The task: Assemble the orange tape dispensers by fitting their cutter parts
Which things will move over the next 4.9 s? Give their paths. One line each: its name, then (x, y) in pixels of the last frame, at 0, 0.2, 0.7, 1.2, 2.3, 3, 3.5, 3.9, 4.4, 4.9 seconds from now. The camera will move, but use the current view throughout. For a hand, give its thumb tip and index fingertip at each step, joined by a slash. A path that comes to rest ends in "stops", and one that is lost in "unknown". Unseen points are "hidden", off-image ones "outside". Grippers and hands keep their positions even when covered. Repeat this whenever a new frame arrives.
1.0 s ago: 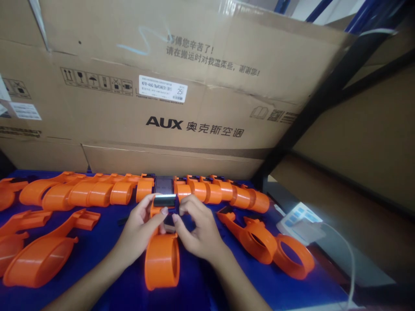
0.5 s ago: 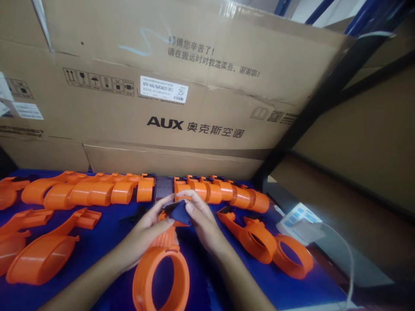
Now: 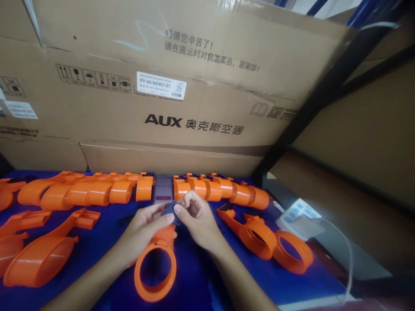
orange tape dispenser: (158, 257) (155, 259) (149, 237) (155, 248) hidden (180, 219) (177, 220) (169, 210) (161, 200) (161, 200)
small blue side plate: (171, 212) (169, 212) (145, 190) (155, 200) hidden (161, 204) (159, 204) hidden hidden hidden
translucent blue cover: hidden hidden hidden (180, 217) (177, 208) (186, 201) (181, 201) (182, 206) (175, 213) (173, 212)
left hand: (175, 214)/(180, 202) (172, 212)/(177, 202) (143, 186)/(154, 203) (154, 196)/(166, 196) unknown
right hand: (175, 205)/(187, 207) (177, 202)/(185, 209) (177, 240)/(174, 240) (191, 205)/(191, 202) (177, 201)/(175, 192) (184, 209)/(181, 193) (180, 210)/(178, 192) (176, 219)/(178, 187) (172, 223)/(173, 196) (171, 223)/(173, 196)

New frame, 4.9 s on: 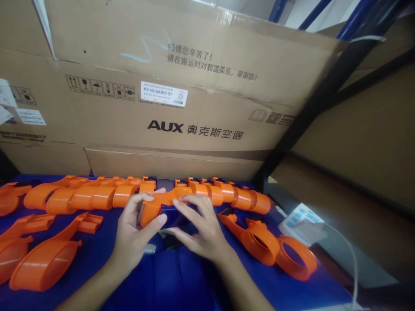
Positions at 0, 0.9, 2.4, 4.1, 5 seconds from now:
orange tape dispenser: (163, 204) (177, 210) hidden hidden (98, 251)
orange tape dispenser: (51, 258) (51, 258) (51, 258) (145, 248) (181, 243)
translucent blue cover: (175, 216) (196, 212) hidden hidden hidden
left hand: (164, 214)/(152, 198) (169, 230)/(158, 191) unknown
right hand: (173, 227)/(175, 200) (189, 225)/(193, 191) (216, 211)/(182, 207) (196, 198)/(188, 186) (196, 194)/(186, 200)

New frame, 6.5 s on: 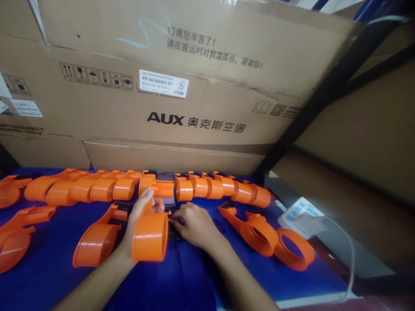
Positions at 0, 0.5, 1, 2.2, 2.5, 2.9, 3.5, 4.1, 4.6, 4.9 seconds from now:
orange tape dispenser: (150, 228) (157, 233) (158, 236) (161, 238) (162, 238) (161, 231) (164, 235) (151, 224) (152, 228) (164, 234)
metal cutter blade: (178, 209) (187, 192) (187, 190) (191, 190) (189, 189) (182, 183) (177, 185) (161, 176) (165, 180) (168, 184)
black roller piece: (174, 235) (174, 235) (174, 235) (174, 235) (174, 235) (174, 235) (174, 235) (174, 235) (184, 205) (190, 187)
left hand: (154, 190)/(151, 195) (161, 194)/(156, 197) (164, 195)/(160, 197) (168, 195)/(167, 197) (166, 194)/(164, 195) (161, 193)/(160, 196) (167, 194)/(170, 195) (154, 186)/(155, 203) (157, 188)/(157, 205) (164, 193)/(163, 194)
right hand: (177, 220)/(175, 223) (191, 191)/(192, 198) (195, 185)/(191, 196) (197, 185)/(193, 196) (202, 182)/(193, 190) (203, 184)/(192, 187) (196, 188)/(194, 209) (177, 212)/(176, 212) (181, 224)/(182, 224) (192, 192)/(191, 189)

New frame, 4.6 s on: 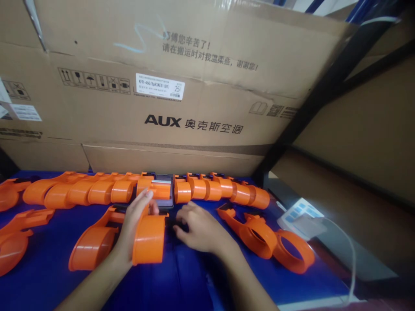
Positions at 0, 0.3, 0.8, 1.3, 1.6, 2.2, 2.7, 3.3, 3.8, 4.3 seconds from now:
orange tape dispenser: (149, 231) (161, 236) (168, 244) (167, 246) (162, 247) (164, 252) (170, 249) (170, 247) (165, 247) (164, 248)
metal cutter blade: (161, 182) (165, 186) (171, 190) (171, 192) (167, 190) stops
black roller piece: (181, 206) (187, 189) (177, 196) (173, 198) (167, 196) stops
left hand: (154, 190)/(154, 207) (161, 195)/(161, 197) (171, 203)/(169, 195) (171, 207)/(169, 200) (168, 210)/(166, 203) (170, 213)/(169, 206) (171, 204)/(169, 198) stops
right hand: (179, 226)/(180, 226) (190, 194)/(189, 190) (184, 201)/(180, 188) (182, 202)/(178, 188) (193, 197)/(193, 205) (187, 216)/(183, 219) (188, 194)/(190, 188) (184, 203)/(186, 205) (184, 202)/(184, 209) (182, 207)/(186, 215)

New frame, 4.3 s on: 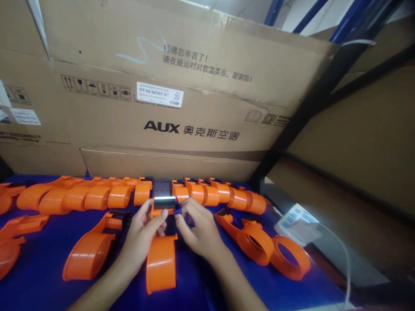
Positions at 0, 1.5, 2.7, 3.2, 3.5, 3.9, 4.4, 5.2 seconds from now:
orange tape dispenser: (161, 255) (166, 268) (150, 245) (151, 248) (159, 262) (159, 257) (170, 246) (179, 219)
small blue side plate: (178, 208) (176, 220) (138, 197) (142, 199) (158, 208) (154, 207) (156, 204) (160, 209)
translucent blue cover: hidden hidden hidden hidden (181, 223) (177, 218) (183, 201) (184, 204)
left hand: (168, 208)/(165, 204) (178, 221)/(180, 204) (134, 191)/(157, 192) (140, 193)/(160, 194) (161, 199)/(172, 197) (156, 198)/(169, 194) (156, 202)/(162, 196) (163, 209)/(159, 193)
right hand: (180, 213)/(184, 221) (178, 208)/(177, 200) (166, 252)/(172, 246) (176, 220)/(180, 225) (186, 197)/(192, 208) (180, 201)/(180, 205) (186, 199)/(183, 196) (183, 209)/(181, 198)

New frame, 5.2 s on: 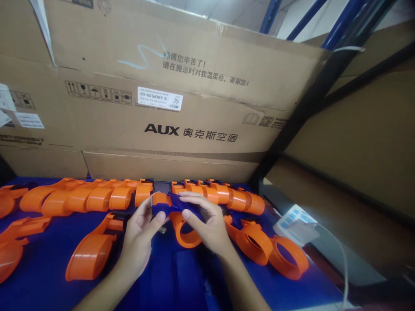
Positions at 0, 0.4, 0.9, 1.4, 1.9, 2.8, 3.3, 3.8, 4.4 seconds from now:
orange tape dispenser: (179, 219) (177, 219) (160, 213) (158, 211) (173, 208) hidden hidden (39, 269) (39, 269)
translucent blue cover: (184, 205) (183, 204) (175, 217) (174, 221) (190, 208) hidden hidden hidden hidden
left hand: (164, 210)/(160, 194) (164, 212)/(158, 193) (158, 209)/(152, 192) (160, 209)/(151, 198) (162, 216)/(156, 190) unknown
right hand: (183, 210)/(181, 199) (182, 211)/(181, 197) (169, 232)/(177, 199) (168, 235)/(174, 202) (186, 218)/(188, 191) (192, 203)/(174, 202) (202, 199)/(186, 206) stops

